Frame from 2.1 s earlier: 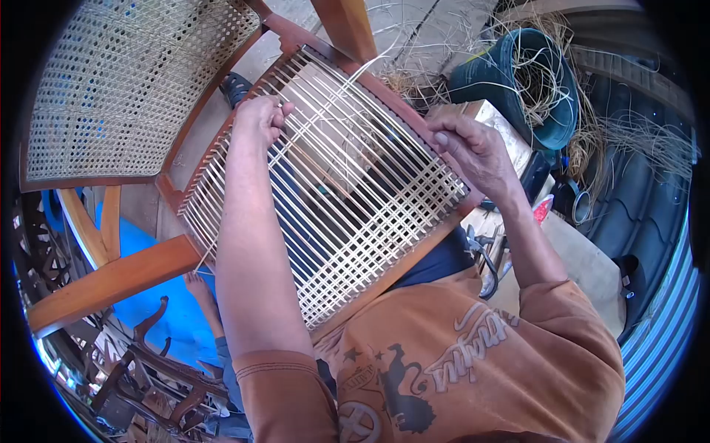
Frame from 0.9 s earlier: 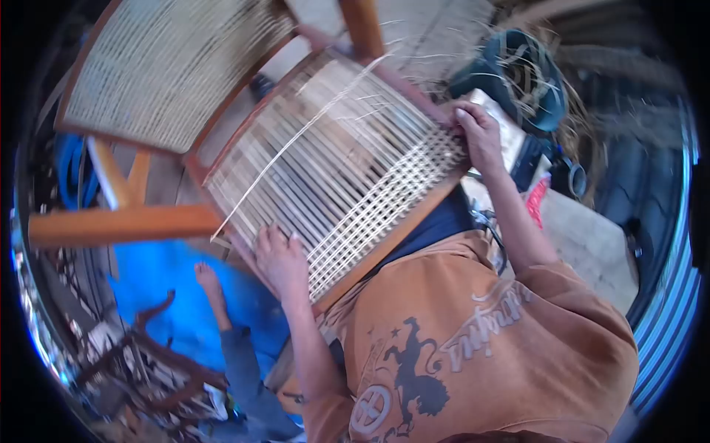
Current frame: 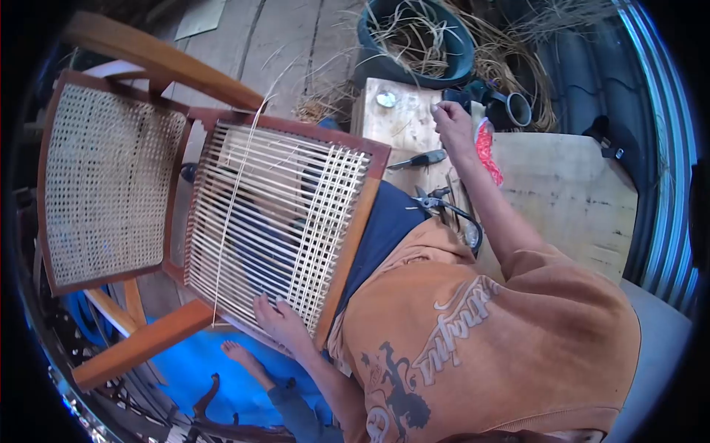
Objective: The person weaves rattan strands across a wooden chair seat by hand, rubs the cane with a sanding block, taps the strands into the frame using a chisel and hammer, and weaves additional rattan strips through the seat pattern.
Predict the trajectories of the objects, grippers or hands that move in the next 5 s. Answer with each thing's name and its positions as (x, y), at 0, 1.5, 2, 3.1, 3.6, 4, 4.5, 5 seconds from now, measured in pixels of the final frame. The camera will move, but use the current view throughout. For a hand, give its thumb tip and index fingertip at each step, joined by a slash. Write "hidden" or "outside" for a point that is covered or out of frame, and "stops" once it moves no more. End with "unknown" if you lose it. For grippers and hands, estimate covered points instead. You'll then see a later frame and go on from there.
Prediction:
long thin rattan strand: hidden hidden (310, 43) hidden hidden hidden (263, 212) (261, 154)
left hand: (278, 303)/(263, 298) (311, 216)/(312, 211) (303, 45)/(306, 56) unknown
right hand: (433, 105)/(432, 110) (357, 64)/(359, 66) (320, 34)/(323, 43) unknown

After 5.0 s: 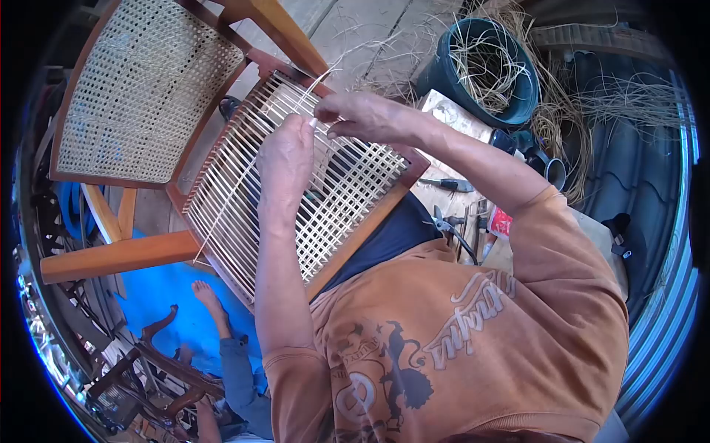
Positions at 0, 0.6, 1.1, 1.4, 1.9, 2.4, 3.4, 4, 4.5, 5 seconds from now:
long thin rattan strand: (313, 122) (338, 180) (338, 137) (333, 153) (351, 137) (321, 134) (375, 174) (370, 172) hidden hidden
blue sanding block: (375, 122) (375, 122) (375, 122) (375, 122) (385, 112) (387, 66) (287, 135) (270, 119) (263, 214) (230, 211)
left hand: (312, 124)/(307, 129) (330, 194)/(333, 195) (318, 205)/(322, 205) (325, 207)/(329, 208) (323, 208)/(329, 211) (318, 200)/(323, 200) (355, 211)/(351, 210) (353, 210)/(351, 210) (354, 211)/(350, 211) (347, 215)/(350, 208)
right hand: (327, 128)/(321, 118) (361, 171)/(363, 168) (445, 81)/(441, 75) (373, 99)/(373, 101) (368, 126)/(369, 124) (400, 67)/(397, 48) (318, 145)/(285, 109) (293, 147)/(270, 106) (282, 212)/(249, 184) (249, 219)/(225, 190)

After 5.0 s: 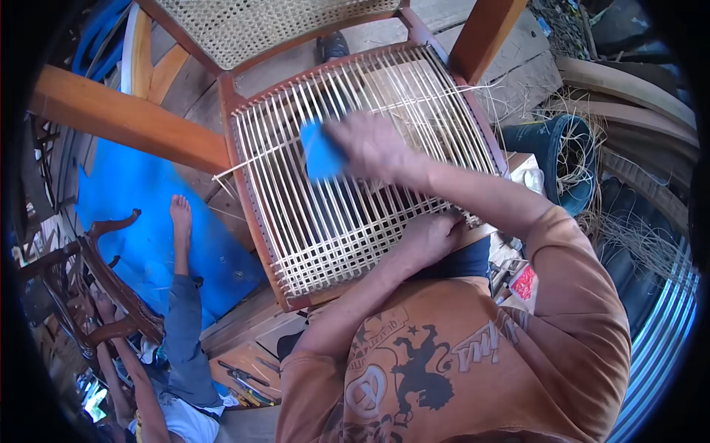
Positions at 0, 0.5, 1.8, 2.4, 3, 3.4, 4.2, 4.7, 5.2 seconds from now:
long thin rattan strand: hidden hidden (488, 203) (491, 206) (546, 80) (498, 92) (496, 117) (489, 131) (488, 140)
blue sanding block: (324, 150) (275, 144) (410, 50) (453, 97) (560, 91) (479, 153) stops
left hand: (461, 227)/(461, 220) (455, 224)/(456, 216) (462, 225)/(459, 223) (459, 224)/(457, 224) (533, 99)/(536, 100) (490, 107)/(483, 108) (493, 155)/(480, 144) (476, 144)/(469, 152) (477, 146)/(473, 154)
right hand: (342, 171)/(336, 122) (286, 180)/(290, 133) (418, 69)/(434, 38) (474, 125)/(473, 87) (563, 88)/(556, 90) (527, 129)/(530, 122) (512, 131)/(506, 131) (512, 141)/(511, 141) (507, 145)/(509, 148)

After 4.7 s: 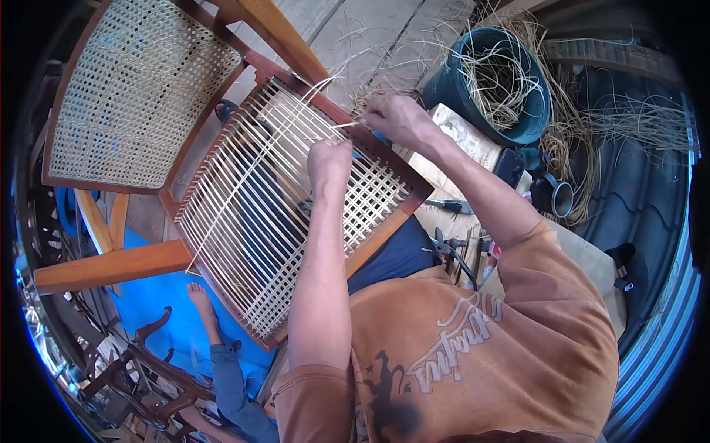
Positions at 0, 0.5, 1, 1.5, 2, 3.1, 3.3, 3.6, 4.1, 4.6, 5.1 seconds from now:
long thin rattan strand: (345, 125) (349, 134) (346, 140) (349, 138) (348, 138) (337, 140) (339, 138) (340, 137) (337, 138) (334, 139) (327, 147)
left hand: (346, 143)/(345, 154) (343, 147)/(345, 156) (341, 151)/(340, 157) (346, 151)/(344, 153) (343, 151)/(346, 155) (326, 163)/(330, 171) (327, 165)/(329, 169) (329, 165)/(332, 170) (323, 168)/(325, 173) (320, 176)/(320, 183) (318, 178)/(322, 183)
right hand: (366, 121)/(374, 119) (368, 128)/(378, 126) (362, 138)/(369, 131) (365, 134)/(369, 131) (366, 132)/(370, 133) (351, 128)/(356, 127) (355, 128)/(365, 126) (354, 127)/(359, 126) (354, 124)/(356, 122) (350, 124)/(355, 118) (346, 127)/(344, 123)

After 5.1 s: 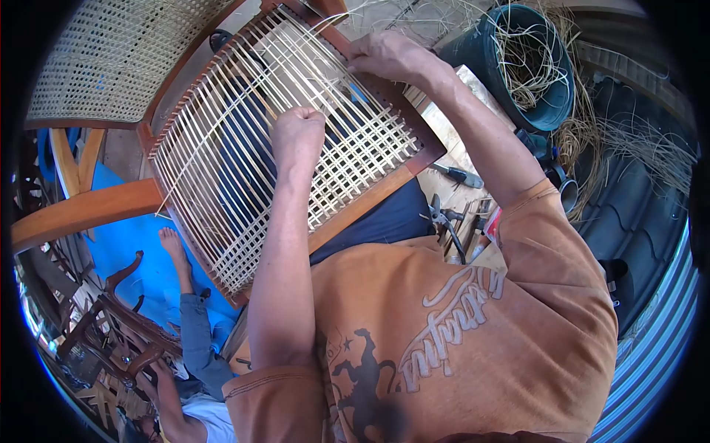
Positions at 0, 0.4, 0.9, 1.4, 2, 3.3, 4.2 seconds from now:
long thin rattan strand: (332, 85) (332, 86) (334, 92) (313, 138) (383, 96) stops
dark-handled chisel: (459, 176) (459, 176) (459, 176) (458, 176) (456, 175) (295, 141) (298, 118)
hammer with blue grip: hidden hidden hidden hidden hidden (461, 240) (478, 249)
left hand: (315, 118)/(319, 124) (308, 113)/(305, 112) (289, 130)/(289, 132) (258, 198)/(254, 192) (303, 154)/(295, 139) (324, 129)/(291, 96) (333, 111)/(313, 109)
right hand: (360, 64)/(356, 60) (355, 67)/(351, 63) (379, 63)/(379, 57) (354, 97)/(355, 72) (470, 182)/(474, 166) (447, 240)/(452, 240) (489, 239)/(483, 235)

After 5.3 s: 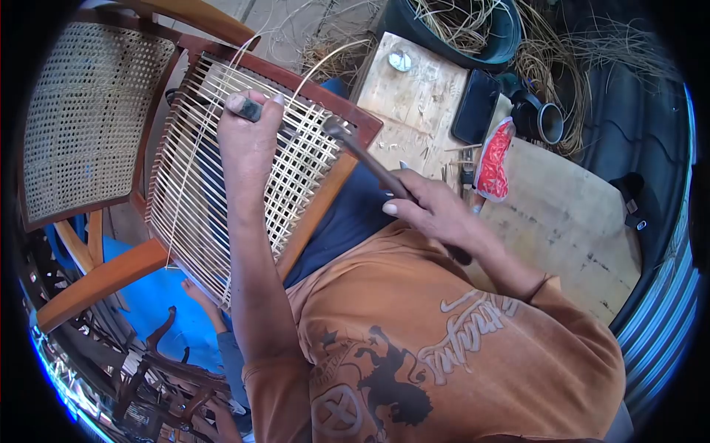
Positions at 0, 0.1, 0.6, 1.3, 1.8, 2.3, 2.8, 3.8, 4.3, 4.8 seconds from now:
dark-handled chisel: (251, 111) (255, 111) (264, 106) (256, 108) (241, 125) (255, 112) (232, 121) (244, 132) (245, 126) (238, 143)
hammer with blue grip: (390, 185) (386, 192) (374, 195) (367, 203) (366, 205) (366, 198) (357, 207) (357, 216) (362, 208) (356, 227)
left hand: (279, 99)/(268, 104) (282, 98)/(271, 102) (292, 95)/(278, 98) (283, 97)/(273, 104) (268, 109)/(261, 120) (280, 104)/(271, 112) (263, 106)/(255, 116) (269, 117)/(261, 129) (268, 115)/(258, 124) (263, 128)/(255, 138)
right hand: (394, 213)/(387, 180) (396, 216)/(383, 183) (363, 213)/(346, 177) (356, 212)/(344, 181) (353, 219)/(339, 184) (350, 216)/(342, 191) (346, 216)/(335, 185) (341, 226)/(343, 209) (347, 224)/(347, 203) (343, 238)/(340, 215)

